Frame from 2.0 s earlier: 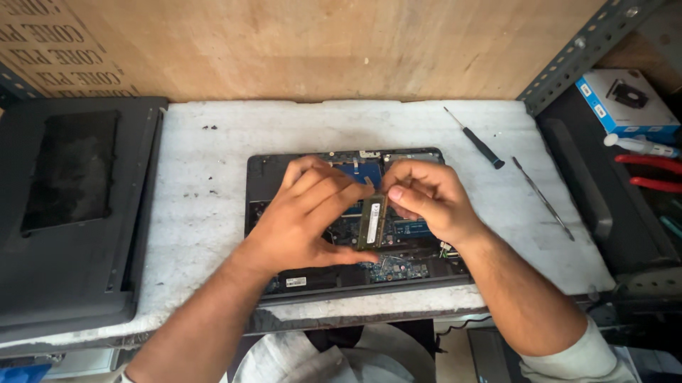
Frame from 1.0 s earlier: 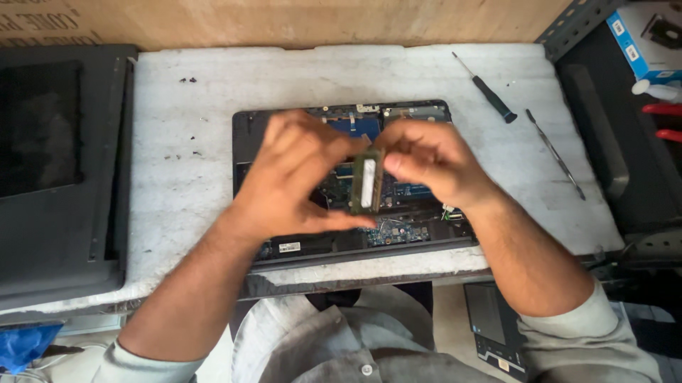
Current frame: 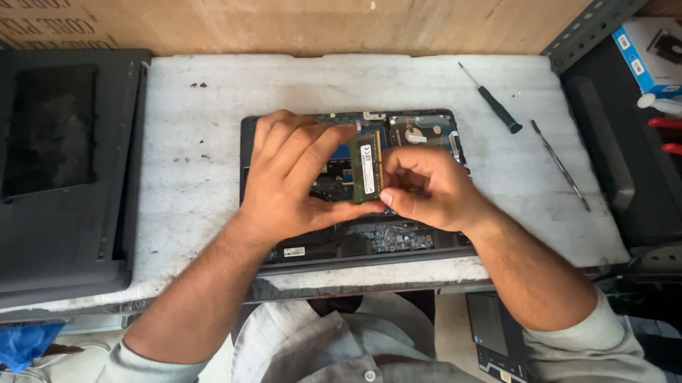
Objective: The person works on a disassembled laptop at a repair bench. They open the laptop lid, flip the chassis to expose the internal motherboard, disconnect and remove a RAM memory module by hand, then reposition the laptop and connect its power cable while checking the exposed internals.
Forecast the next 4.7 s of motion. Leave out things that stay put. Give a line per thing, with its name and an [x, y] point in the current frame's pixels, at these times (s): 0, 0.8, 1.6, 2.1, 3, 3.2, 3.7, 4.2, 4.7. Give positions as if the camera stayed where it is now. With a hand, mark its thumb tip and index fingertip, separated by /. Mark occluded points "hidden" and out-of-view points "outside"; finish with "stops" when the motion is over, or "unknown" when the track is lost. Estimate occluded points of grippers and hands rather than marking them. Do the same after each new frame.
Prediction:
green RAM module: [367, 167] [371, 176] [378, 189] [365, 165] hidden hidden [372, 187] [354, 147] [366, 157]
left hand: [381, 206]/[348, 131] [379, 211]/[357, 140] [380, 231]/[368, 152] [374, 205]/[348, 127] [365, 177]/[364, 183] [375, 185]/[365, 191] [354, 181]/[361, 193] [353, 175]/[345, 128] [387, 213]/[331, 130]
right hand: [388, 198]/[389, 192] [388, 185]/[388, 183] [399, 162]/[393, 162] [383, 182]/[387, 186] [378, 181]/[390, 175] [384, 184]/[392, 177] [381, 188]/[391, 181] [379, 182]/[395, 175] [407, 179]/[401, 173]

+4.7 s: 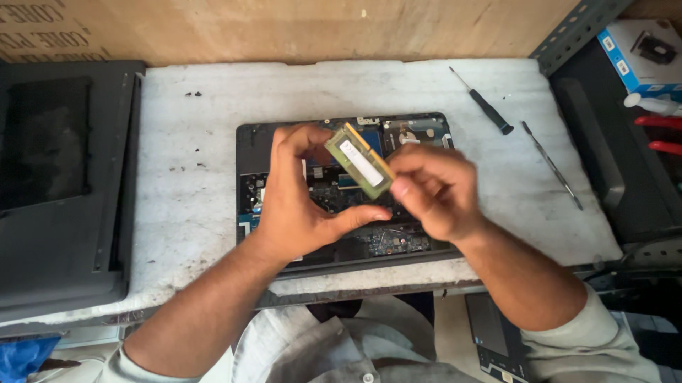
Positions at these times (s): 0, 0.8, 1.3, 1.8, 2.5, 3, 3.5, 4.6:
green RAM module: [360, 161] [373, 221] [371, 218] [366, 174] [364, 175] [365, 197] [400, 178] [418, 202]
left hand: [382, 215]/[325, 135] [374, 290]/[396, 175] [375, 281]/[391, 174] [368, 233]/[363, 129] [364, 224]/[344, 128] [350, 233]/[356, 121] [341, 200]/[345, 104] [290, 137]/[251, 101]
right hand: [402, 181]/[395, 175] [397, 183]/[387, 193] [406, 177]/[383, 185] [383, 184]/[385, 175] [375, 225]/[383, 132] [388, 191]/[390, 193] [419, 181]/[422, 179] [422, 214]/[427, 217]

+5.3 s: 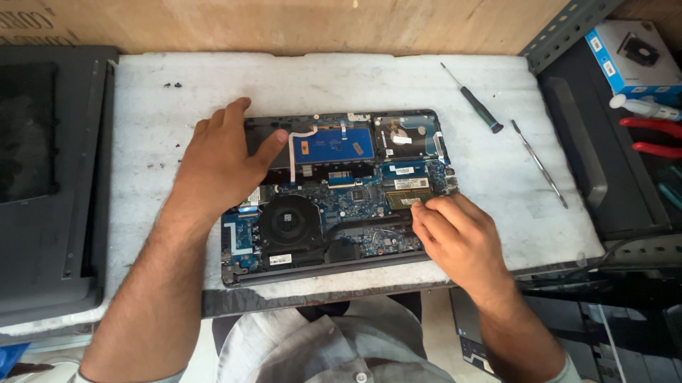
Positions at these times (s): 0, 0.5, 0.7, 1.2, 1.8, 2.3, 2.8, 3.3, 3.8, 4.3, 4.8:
green RAM module: [408, 199] [408, 199] [408, 200] [412, 200] [409, 198] [414, 199] [414, 200] [413, 203] [423, 207] stops
left hand: [281, 137]/[241, 101] [285, 139]/[244, 101] [285, 139]/[243, 101] [283, 138]/[244, 101] [281, 137]/[242, 100] [282, 139]/[243, 100] [279, 137]/[240, 98] [280, 137]/[242, 98] [276, 132]/[233, 94] [244, 120]/[208, 142] [247, 118]/[217, 144]
right hand: [413, 213]/[418, 213] [417, 215]/[417, 208] [417, 213]/[417, 207] [416, 213]/[418, 209] [413, 210]/[417, 204] [403, 231]/[415, 209] [396, 235]/[411, 211] [390, 233]/[409, 210] [422, 185]/[436, 181] [438, 102]/[441, 121] [453, 92]/[437, 120]

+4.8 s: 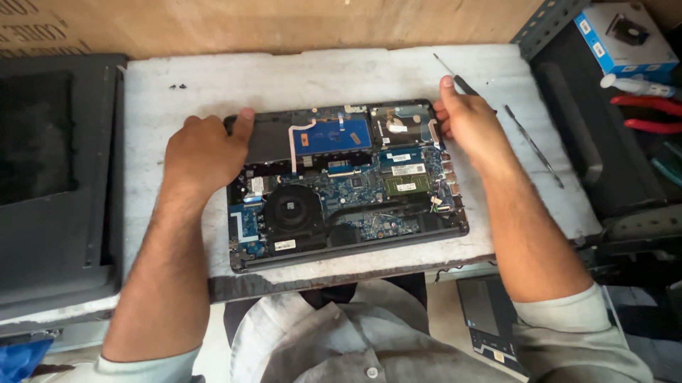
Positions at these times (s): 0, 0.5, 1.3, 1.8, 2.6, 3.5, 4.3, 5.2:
laptop with exposed motherboard: [343, 183] [343, 183] [341, 173] [347, 140] [335, 135] [325, 134] [324, 116] [311, 126]
left hand: [250, 115]/[222, 142] [249, 116]/[224, 140] [209, 87]/[223, 91] [148, 58]/[171, 58] [128, 77]/[149, 108] [220, 43]/[214, 65] outside [210, 36]/[197, 54]
right hand: [447, 80]/[433, 110] [466, 76]/[434, 110] [457, 99]/[451, 96] [511, 74]/[536, 45] [462, 101]/[511, 39] [406, 98]/[445, 52] [412, 134]/[457, 100] [434, 90]/[487, 41]

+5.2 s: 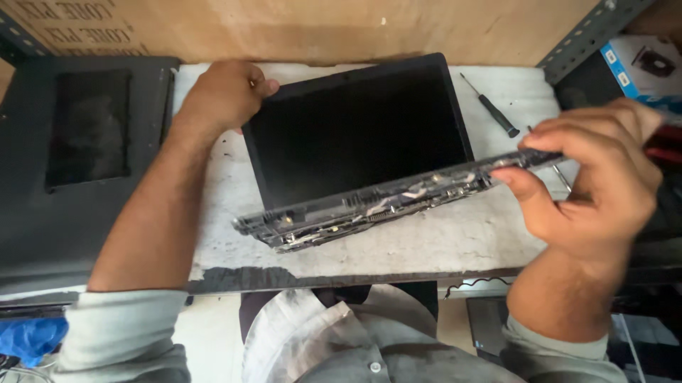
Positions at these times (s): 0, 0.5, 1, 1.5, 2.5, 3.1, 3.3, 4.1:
laptop with exposed motherboard: [364, 176] [375, 177] [387, 172] [385, 175] [398, 170] stops
black power cable: [474, 282] [474, 282] [474, 282] [474, 282] [544, 285] [514, 296] [506, 301] [422, 327]
left hand: [277, 85]/[261, 98] [287, 106]/[270, 108] [289, 108]/[272, 107] [290, 106]/[273, 106] [143, 277]/[186, 243] [451, 355]/[468, 323] [439, 327]/[452, 279] [370, 352]/[377, 331]
right hand: [487, 166]/[540, 137] [484, 138]/[522, 108] [493, 343]/[507, 304] outside [503, 262]/[499, 261] [464, 278]/[463, 273] [466, 295]/[459, 287] [509, 354]/[492, 339]

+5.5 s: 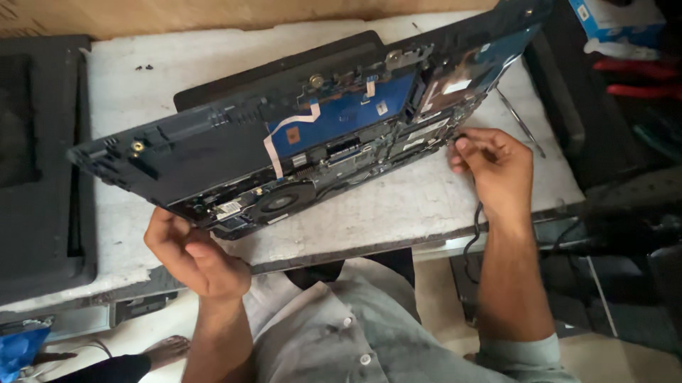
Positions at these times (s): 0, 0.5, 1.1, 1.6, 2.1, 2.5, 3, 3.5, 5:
laptop with exposed motherboard: [325, 138] [324, 135] [325, 135] [328, 136] [335, 130] [335, 128] [350, 142] [344, 148] [344, 148]
black power cable: [475, 229] [476, 227] [475, 212] [479, 204] [482, 201] [485, 180] [484, 162] [483, 175] [470, 161]
left hand: [195, 251]/[172, 203] [201, 245]/[186, 198] [207, 258]/[184, 194] [214, 264]/[183, 191] [206, 266]/[194, 191] [212, 295]/[212, 206] [278, 318]/[312, 227] [172, 225]/[184, 192] [251, 190]/[234, 175]
right hand: [462, 142]/[461, 134] [460, 139]/[459, 132] [468, 140]/[458, 130] [467, 142]/[457, 133] [469, 141]/[461, 130] [466, 109]/[454, 103] [463, 58]/[444, 66] [456, 65]/[445, 65] unknown

